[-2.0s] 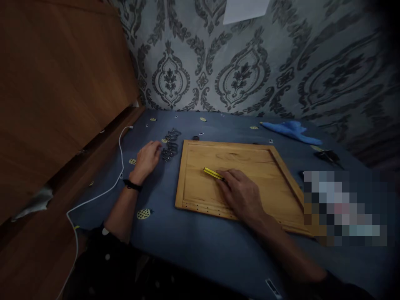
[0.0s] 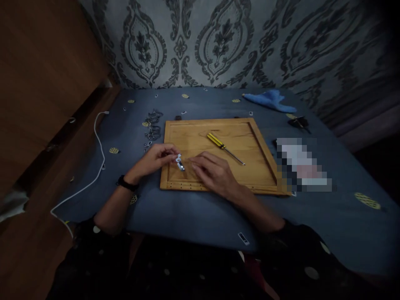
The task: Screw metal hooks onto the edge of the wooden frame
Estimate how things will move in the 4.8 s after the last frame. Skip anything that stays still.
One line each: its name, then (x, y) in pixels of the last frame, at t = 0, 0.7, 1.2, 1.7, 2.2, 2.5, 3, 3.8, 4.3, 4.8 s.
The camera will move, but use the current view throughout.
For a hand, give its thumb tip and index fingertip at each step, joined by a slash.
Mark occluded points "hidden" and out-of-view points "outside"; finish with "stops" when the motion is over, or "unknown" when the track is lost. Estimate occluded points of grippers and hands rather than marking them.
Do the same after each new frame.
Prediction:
silver metal hook: (180, 162) (180, 170) (227, 151) (269, 152) (264, 145) (268, 146) (189, 163) (188, 170) (184, 168) (178, 174)
wooden frame: (217, 153) (217, 153) (207, 158) (212, 152) (208, 148) (208, 149) (207, 151) (209, 152) (215, 147) (215, 147)
left hand: (179, 157)/(178, 157) (180, 162)/(182, 161) (172, 151)/(164, 140) (167, 148)/(167, 141) (168, 143)/(166, 138) (169, 143)/(166, 138) (170, 143)/(164, 138) (171, 144)/(163, 140) (178, 156)/(179, 151) (173, 182)/(177, 163)
right hand: (193, 164)/(187, 161) (179, 179)/(181, 181) (226, 158)/(223, 161) (266, 155)/(261, 159) (260, 154)/(257, 157) (261, 153)/(259, 157) (183, 174)/(187, 177) (187, 182)/(186, 184) (182, 177)/(182, 181) (175, 183)/(175, 188)

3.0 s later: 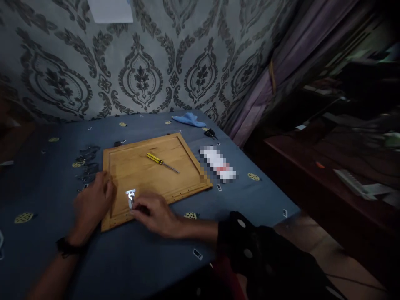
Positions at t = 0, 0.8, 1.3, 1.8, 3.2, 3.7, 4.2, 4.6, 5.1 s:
silver metal hook: (131, 197) (132, 206) (125, 207) (120, 216) (102, 218) (113, 225) stops
left hand: (110, 180)/(104, 175) (111, 181)/(103, 177) (115, 196)/(119, 188) (116, 229)/(116, 204) (108, 229)/(106, 208) (116, 237)/(117, 216) (117, 236)/(116, 218) (120, 240)/(118, 215) (118, 235)/(118, 216)
right hand: (127, 213)/(131, 214) (129, 222)/(132, 224) (124, 219)/(125, 223) (117, 230)/(120, 235) (131, 222)/(132, 212) (133, 217)/(132, 212) (124, 231)/(113, 229) (126, 229)/(114, 228) (126, 226)/(116, 228)

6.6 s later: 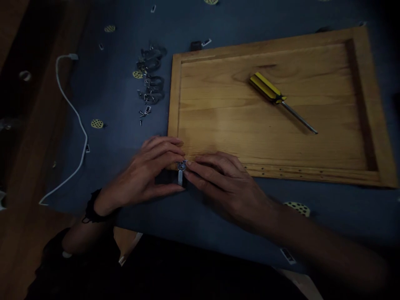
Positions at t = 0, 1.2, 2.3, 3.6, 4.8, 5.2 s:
silver metal hook: (181, 171) (179, 173) (186, 149) (196, 151) (189, 151) (190, 152)
left hand: (186, 187)/(187, 163) (185, 188)/(187, 164) (191, 163)/(188, 144) (195, 169)/(193, 145) stops
right hand: (198, 183)/(183, 175) (196, 185)/(180, 176) (207, 161)/(185, 156) outside unknown

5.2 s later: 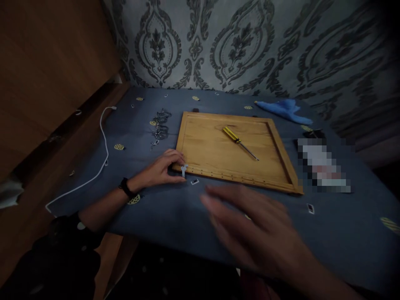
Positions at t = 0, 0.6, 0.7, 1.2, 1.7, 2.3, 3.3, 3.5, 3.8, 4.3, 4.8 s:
left hand: (186, 183)/(184, 167) (187, 182)/(186, 167) (188, 183)/(186, 168) (189, 182)/(188, 167) (188, 182)/(189, 165) (188, 182)/(190, 166) (188, 183)/(190, 165) (187, 182)/(190, 165) (184, 183)/(189, 161) (180, 171)/(187, 165) (180, 178)/(188, 165)
right hand: (221, 219)/(220, 195) (202, 175)/(193, 162) (204, 174)/(193, 163) (195, 178)/(183, 172) (197, 178)/(185, 172) stops

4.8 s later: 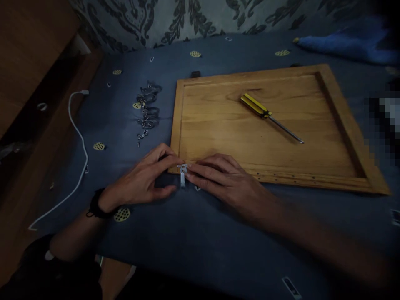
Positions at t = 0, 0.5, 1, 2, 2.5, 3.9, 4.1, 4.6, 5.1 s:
yellow-handled screwdriver: (269, 116) (269, 116) (269, 116) (269, 116) (269, 116) (234, 148) (260, 156) (248, 175) (244, 176)
left hand: (177, 184)/(188, 164) (188, 190)/(188, 165) (187, 189)/(188, 165) (186, 191)/(187, 165) (185, 189)/(186, 166) (188, 192)/(186, 168) stops
right hand: (204, 184)/(183, 176) (201, 186)/(183, 173) (204, 185)/(184, 176) (203, 184)/(185, 175) (200, 187)/(184, 177) (227, 159)/(213, 148) (231, 158)/(224, 161) (229, 168)/(215, 171) (220, 175)/(209, 175)

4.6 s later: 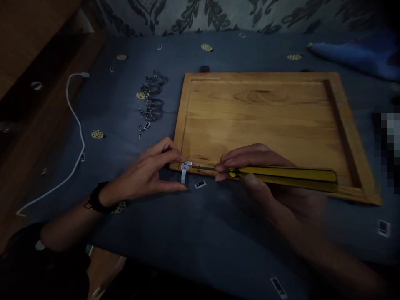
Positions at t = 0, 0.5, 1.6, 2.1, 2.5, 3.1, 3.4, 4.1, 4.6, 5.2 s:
yellow-handled screwdriver: (262, 175) (256, 176) (256, 184) (253, 181) (252, 181) (251, 182) (252, 175) (253, 170) (250, 168) (251, 174)
right hand: (237, 167)/(223, 169) (226, 174)/(215, 172) (222, 183)/(215, 175) (222, 183)/(213, 173) (223, 183)/(213, 173) (221, 185)/(212, 173) (225, 179)/(214, 172) (226, 176)/(215, 168) (228, 175)/(216, 164) (224, 179)/(216, 169)

